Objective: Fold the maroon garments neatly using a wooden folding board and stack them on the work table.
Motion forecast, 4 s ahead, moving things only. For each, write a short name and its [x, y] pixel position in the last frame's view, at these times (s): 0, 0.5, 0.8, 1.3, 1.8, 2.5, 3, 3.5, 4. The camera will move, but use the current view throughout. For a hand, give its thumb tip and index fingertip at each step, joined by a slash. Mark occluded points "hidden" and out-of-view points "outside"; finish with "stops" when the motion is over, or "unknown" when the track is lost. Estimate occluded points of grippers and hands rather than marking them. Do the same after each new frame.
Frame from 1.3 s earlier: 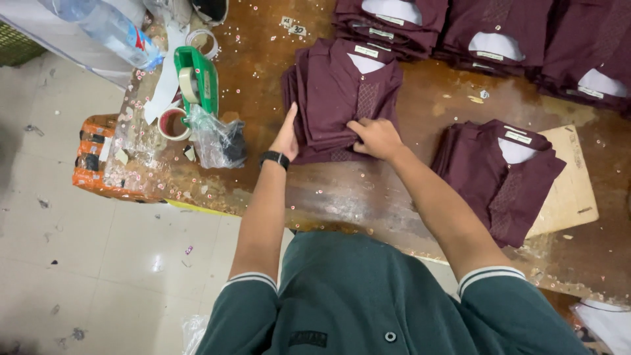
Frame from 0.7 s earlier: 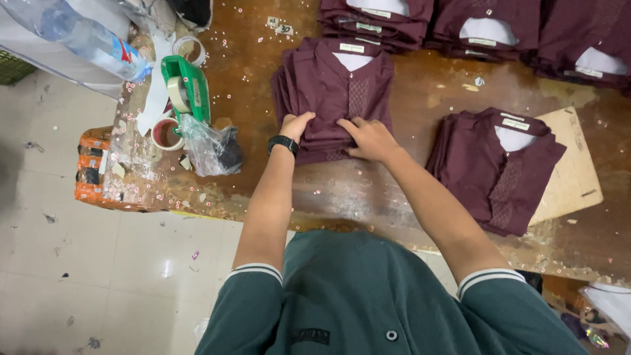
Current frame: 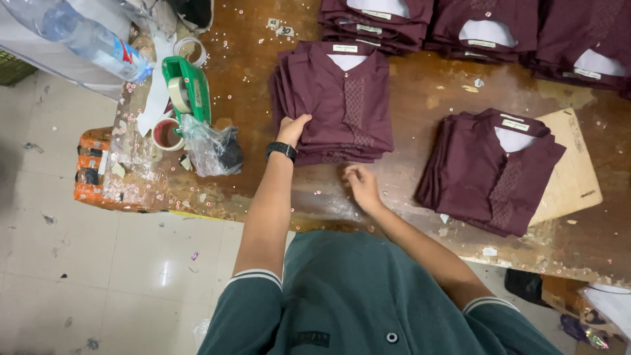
stack of folded maroon shirts: [337, 100] [335, 103] [334, 105] [329, 104] [353, 118] [527, 170] [525, 172] [545, 173] [545, 173]
left hand: [313, 118]/[303, 119] [307, 120]/[297, 116] [304, 123]/[295, 117] [303, 121]/[292, 116] [316, 134]/[309, 115] [484, 173]/[472, 158] [491, 177]/[468, 163] [519, 171]/[516, 143] [546, 221]/[547, 205]
right hand: [350, 174]/[345, 171] [402, 149]/[388, 152] [379, 95]/[367, 112] [357, 105]/[363, 98] [384, 135]/[391, 117] [560, 189]/[565, 175] [555, 188]/[556, 172] [574, 196]/[590, 184] [533, 227]/[540, 210]

